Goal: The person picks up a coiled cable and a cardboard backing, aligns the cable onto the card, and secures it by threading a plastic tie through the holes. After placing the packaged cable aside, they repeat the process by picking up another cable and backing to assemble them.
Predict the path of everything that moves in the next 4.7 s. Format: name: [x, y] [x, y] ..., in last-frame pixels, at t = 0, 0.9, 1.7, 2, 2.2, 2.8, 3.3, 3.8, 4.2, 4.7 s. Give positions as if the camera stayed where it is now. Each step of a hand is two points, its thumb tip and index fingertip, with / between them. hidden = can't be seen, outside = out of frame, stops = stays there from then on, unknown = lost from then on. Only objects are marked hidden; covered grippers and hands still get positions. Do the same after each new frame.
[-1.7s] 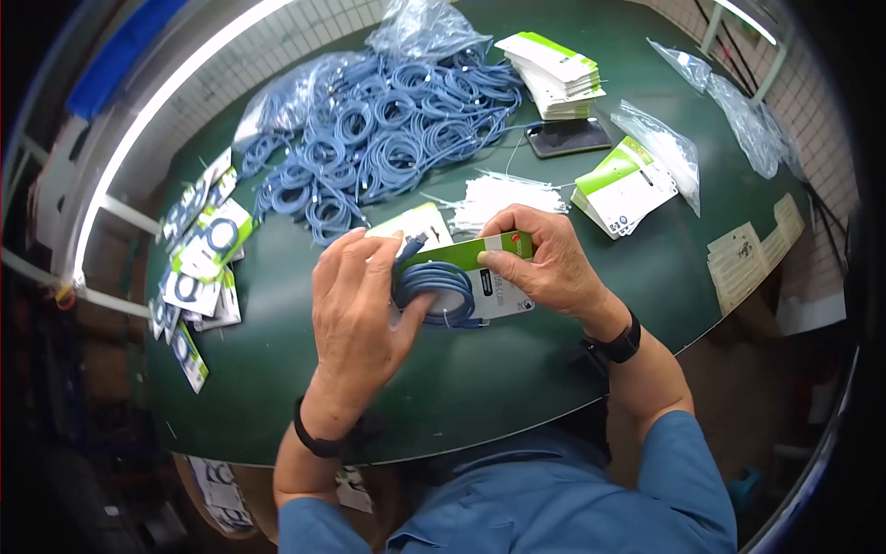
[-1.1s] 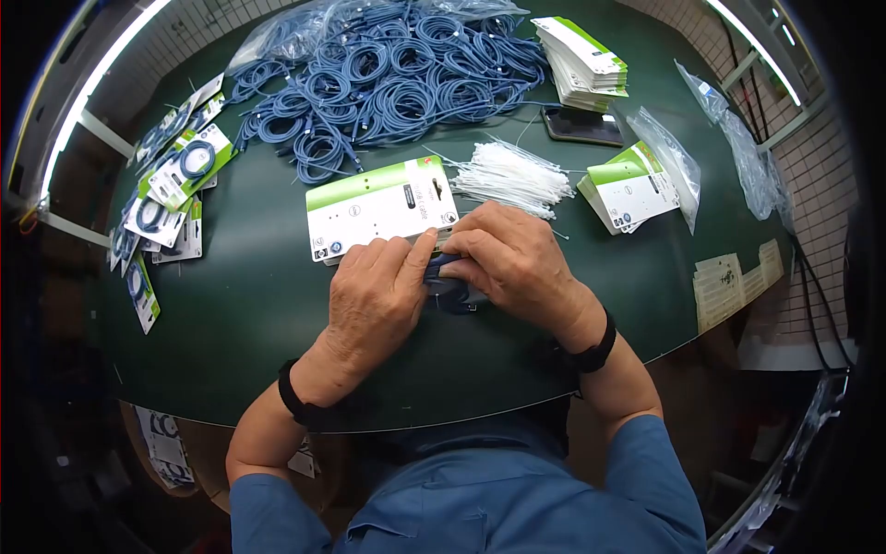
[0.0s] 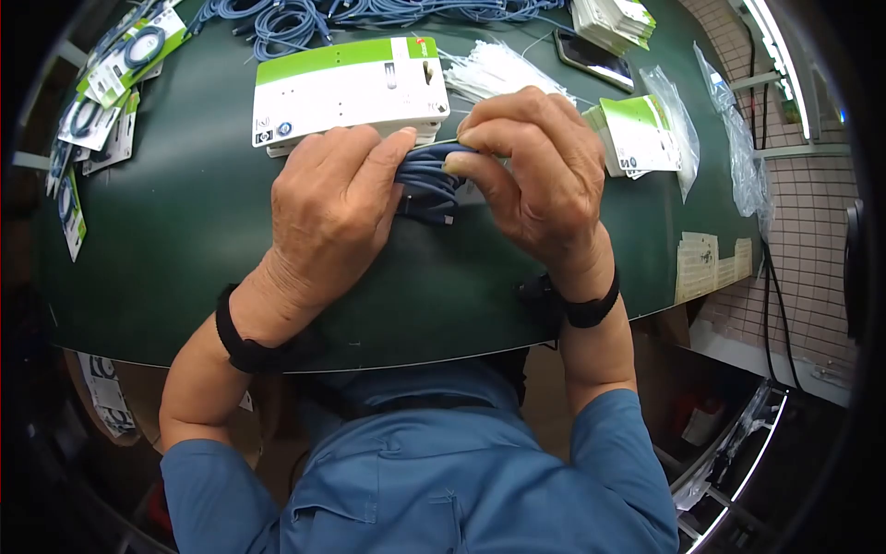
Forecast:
coiled blue USB cable: [429, 180] [428, 172] [427, 170] [422, 167] [421, 167] [427, 172] [421, 173] [437, 188] [464, 207] [470, 211]
green and white backing card: [446, 147] [431, 149] [432, 149] [428, 145] [427, 145] [460, 153] [456, 150] [466, 169] [494, 190] [502, 197]
white plastic zip tie: hidden hidden hidden hidden hidden hidden hidden hidden [513, 103] [593, 70]
left hand: [384, 175]/[408, 132] [390, 182]/[406, 152] [389, 177]/[404, 152] [385, 173]/[395, 153] [386, 172]/[394, 155] [383, 169]/[393, 158] [381, 171]/[390, 159] [397, 182]/[405, 174] [424, 196]/[438, 187] [429, 208]/[442, 194]
right hand: [446, 161]/[482, 141] [457, 171]/[476, 153] [453, 183]/[465, 155] [450, 179]/[461, 151] [448, 180]/[459, 152] [533, 112]/[538, 99] [503, 117]/[511, 115] [517, 104]/[523, 103] [522, 107]/[522, 107] [582, 78]/[589, 74]

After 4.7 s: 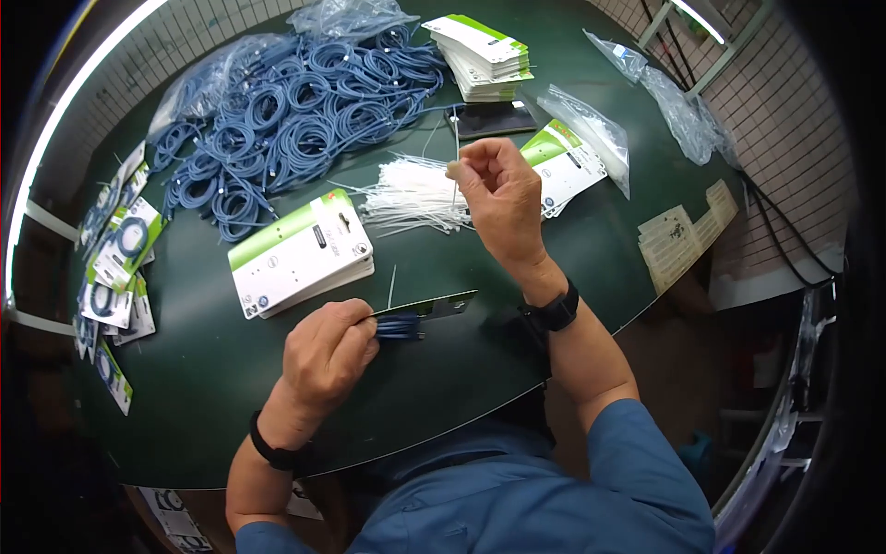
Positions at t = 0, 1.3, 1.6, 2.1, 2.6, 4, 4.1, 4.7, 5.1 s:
coiled blue USB cable: [396, 327] [401, 338] [401, 336] [401, 334] [401, 333] [382, 338] [379, 336] [382, 339] [385, 343]
green and white backing card: [415, 307] [419, 321] [417, 320] [417, 318] [416, 317] [396, 326] [392, 326] [390, 339] [391, 344]
white plastic zip tie: [457, 159] [405, 245] [394, 268] [388, 271] [385, 299] [367, 289] [364, 285] [358, 294] [354, 297]
left hand: [369, 333]/[368, 325] [377, 344]/[376, 335] [378, 341]/[375, 333] [377, 336]/[374, 332] [376, 334]/[373, 331] [362, 327]/[355, 316] stops
right hand: [451, 172]/[455, 165] [399, 231]/[398, 234] [388, 247]/[389, 248] [380, 264]/[381, 264] [376, 286]/[379, 287] [399, 257]/[390, 225] [378, 313]/[362, 274] [366, 306]/[365, 294] [357, 296]/[359, 290]

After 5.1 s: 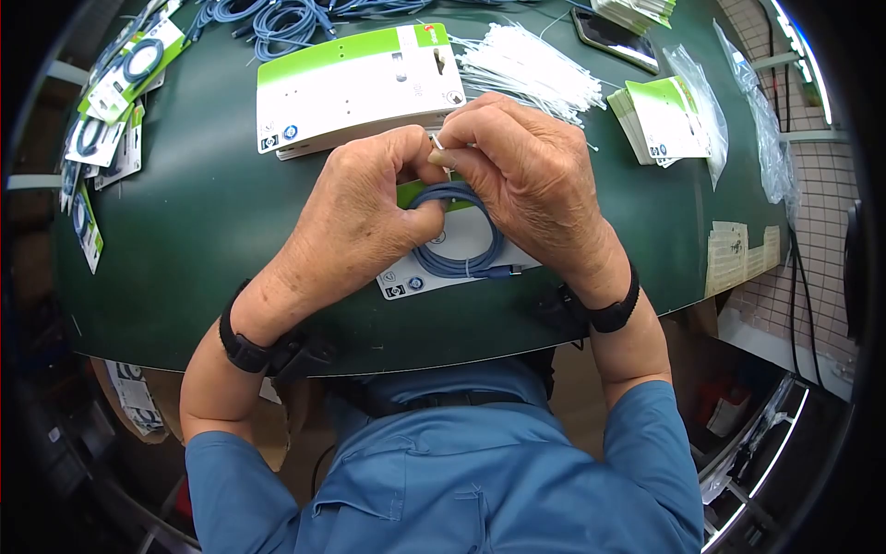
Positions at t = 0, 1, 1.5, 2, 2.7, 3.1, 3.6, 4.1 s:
coiled blue USB cable: [455, 231] [456, 234] [442, 230] [443, 225] [434, 230] [425, 234] [422, 238] [415, 240]
green and white backing card: [464, 235] [466, 235] [456, 223] [457, 220] [442, 225] [431, 231] [427, 235] [423, 234]
white plastic zip tie: [442, 152] [438, 137] [456, 221] [458, 191] [435, 198] [430, 203] [430, 213] [428, 211]
left hand: [434, 201]/[430, 182] [435, 204]/[434, 186] [429, 198]/[447, 177] [420, 198]/[439, 172] [413, 203]/[432, 179] [405, 211]/[424, 186] stops
right hand: [445, 152]/[456, 144] [442, 150]/[441, 135] [466, 228]/[437, 211] [466, 235]/[452, 217] [456, 253]/[454, 247] [460, 273]/[446, 261] [464, 279]/[441, 268] [454, 271]/[433, 260]

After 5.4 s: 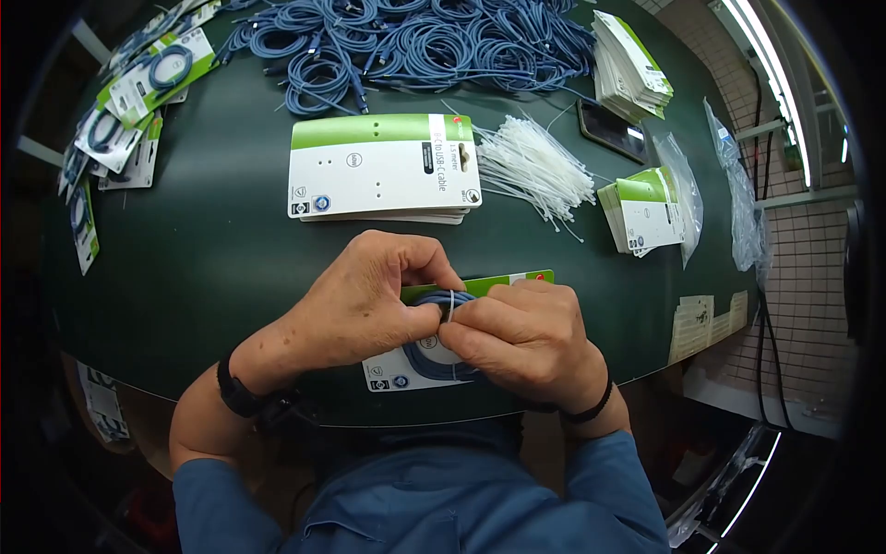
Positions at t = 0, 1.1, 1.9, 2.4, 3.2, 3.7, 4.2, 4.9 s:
coiled blue USB cable: [442, 335] [455, 326] [462, 335] [463, 335] [461, 303] [463, 289] [463, 288] [477, 314]
green and white backing card: [455, 331] [487, 315] [487, 331] [492, 331] [483, 290] [478, 279] [478, 279] [494, 309]
white plastic zip tie: [451, 307] [436, 288] [458, 292] [457, 290] [451, 252] [453, 256] [454, 253] [474, 250]
left hand: [436, 316]/[454, 297] [451, 295]/[451, 269] [431, 327]/[481, 306] [455, 346]/[476, 314] [429, 299]/[453, 282] [446, 304]/[458, 272] [446, 303]/[459, 277] [450, 313]/[477, 294]
right hand: [467, 339]/[453, 334] [535, 275]/[464, 264] [480, 272]/[480, 271] [478, 268]/[487, 270] [568, 276]/[564, 245] [477, 305]/[488, 274] [476, 302]/[488, 276] [466, 273]/[466, 281]

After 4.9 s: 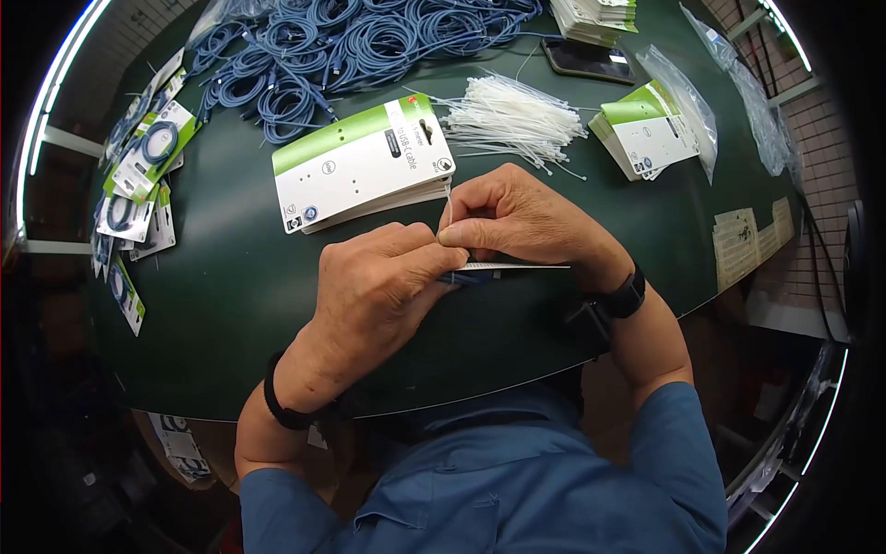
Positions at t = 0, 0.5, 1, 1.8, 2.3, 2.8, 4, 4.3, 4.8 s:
coiled blue USB cable: [467, 277] [470, 265] [419, 202] [442, 216] [462, 221] [446, 251] [457, 288] [453, 294] [461, 302]
green and white backing card: [483, 267] [486, 252] [426, 164] [437, 188] [445, 201] [429, 233] [439, 276] [436, 280] [443, 286]
white plastic zip tie: [450, 215] [455, 200] hidden hidden [425, 236] [417, 274] [438, 320] [435, 329] [445, 337]
left hand: [443, 282]/[458, 256] [437, 265]/[457, 234] [397, 201]/[378, 165] [414, 210]/[401, 142] [412, 230]/[407, 192] [396, 275]/[384, 250] [405, 324]/[392, 302] [402, 333]/[390, 312] [407, 341]/[392, 320]
right hand: [446, 239]/[452, 247] [452, 207]/[458, 218] [483, 168]/[455, 148] [469, 192]/[444, 176] [486, 172]/[449, 170] [453, 206]/[438, 208] [460, 241]/[445, 247] [461, 243]/[446, 252] [476, 247]/[446, 255]

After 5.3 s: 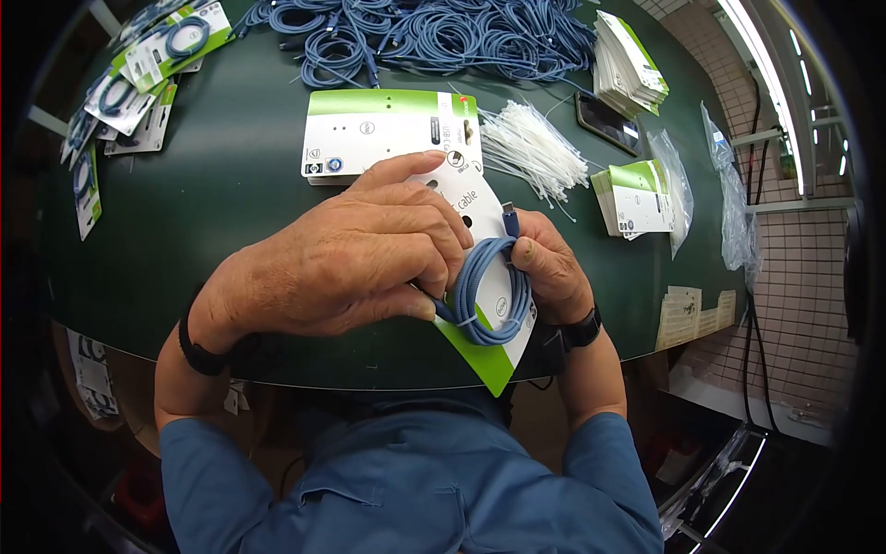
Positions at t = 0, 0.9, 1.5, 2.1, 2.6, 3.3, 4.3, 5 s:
coiled blue USB cable: [489, 291] [498, 225] [513, 214] [505, 223] [505, 225] [496, 205] [530, 189] [520, 231]
green and white backing card: [475, 271] [498, 195] [522, 183] [512, 187] [511, 194] [513, 182] [551, 167] [511, 206]
white plastic zip tie: [467, 321] hidden hidden hidden hidden hidden [502, 155] hidden
left hand: [425, 314]/[428, 292] [489, 202]/[516, 171] [521, 191]/[534, 167] [513, 195]/[524, 178] [507, 197]/[538, 173] [493, 171]/[497, 148] [517, 214]/[512, 178] [490, 242]/[531, 137]
right hand: [524, 247]/[461, 243] [529, 212]/[500, 182] [546, 218]/[523, 178] [537, 229]/[509, 174] [537, 210]/[506, 173] [546, 200]/[507, 178] [576, 197]/[543, 180] [535, 248]/[578, 189]

